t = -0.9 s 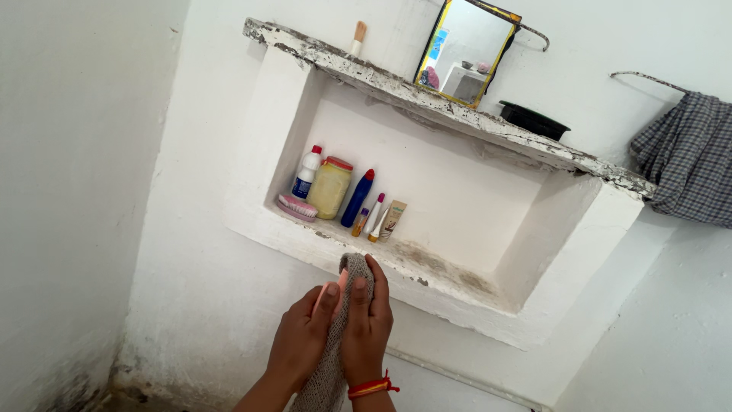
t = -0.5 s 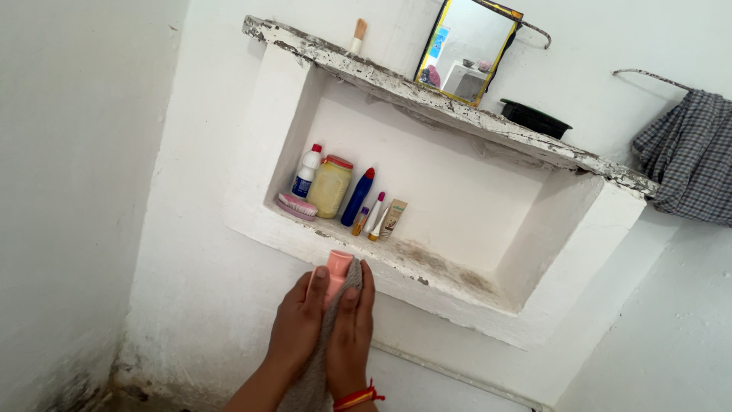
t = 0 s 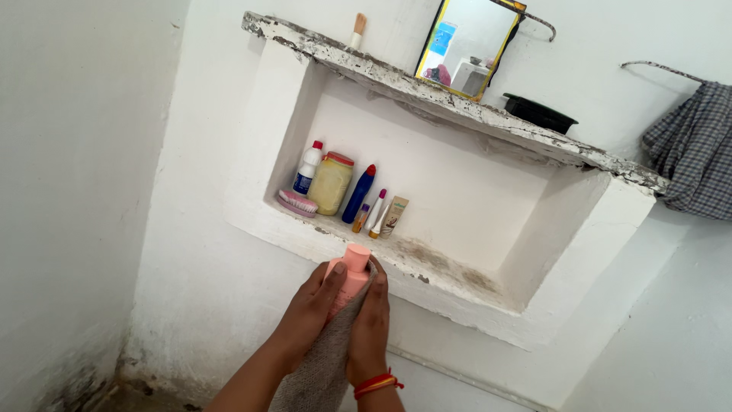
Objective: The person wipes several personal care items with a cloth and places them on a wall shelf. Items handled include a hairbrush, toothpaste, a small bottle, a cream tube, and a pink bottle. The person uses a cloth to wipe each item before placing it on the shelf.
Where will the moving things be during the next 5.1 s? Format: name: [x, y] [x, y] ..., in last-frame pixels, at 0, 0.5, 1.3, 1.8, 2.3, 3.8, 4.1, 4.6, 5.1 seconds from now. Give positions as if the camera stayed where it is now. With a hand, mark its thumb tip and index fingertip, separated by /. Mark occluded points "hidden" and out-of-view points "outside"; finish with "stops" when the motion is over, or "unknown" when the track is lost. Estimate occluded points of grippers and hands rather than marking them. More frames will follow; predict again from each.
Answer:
pink bottle: [345, 292] [339, 305] [330, 294] [314, 297] [329, 293] [365, 293] [381, 291] [401, 271] [390, 190]
grey knitted cloth: [324, 360] [323, 376] [330, 346] [313, 359] [324, 357] hidden [346, 382] [365, 354] [382, 249]
left hand: [341, 262]/[353, 271] [328, 262]/[348, 264] [334, 251]/[350, 259] [321, 247]/[346, 254] [316, 253]/[348, 266] [392, 298]/[365, 260] [405, 300]/[383, 267] [410, 291]/[390, 252] [390, 206]/[386, 178]
right hand: [385, 274]/[367, 259] [362, 302]/[333, 295] [359, 263]/[372, 239] [335, 265]/[347, 244] [377, 250]/[357, 246] [368, 306]/[343, 308] [381, 306]/[356, 305] [405, 297]/[380, 298] [411, 208]/[396, 210]

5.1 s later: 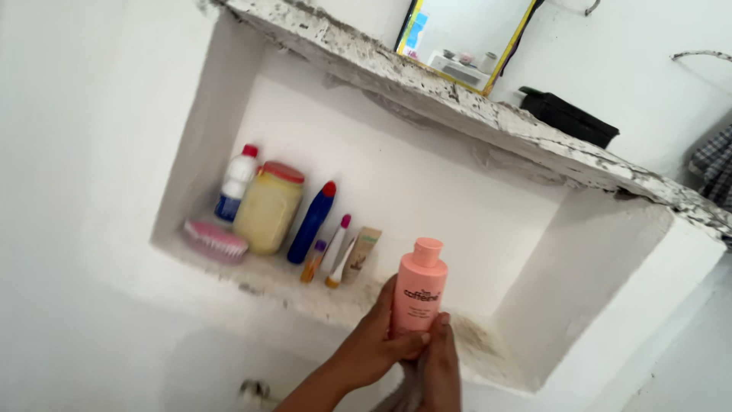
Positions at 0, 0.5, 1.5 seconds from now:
pink bottle: [419, 298] [428, 245] [411, 255]
grey knitted cloth: [405, 389] [394, 312] [396, 339]
left hand: [426, 336]/[407, 269] [415, 264]/[413, 227] [397, 267]/[394, 246]
right hand: [448, 313]/[417, 307] [409, 252]/[419, 252] [401, 264]/[410, 256]

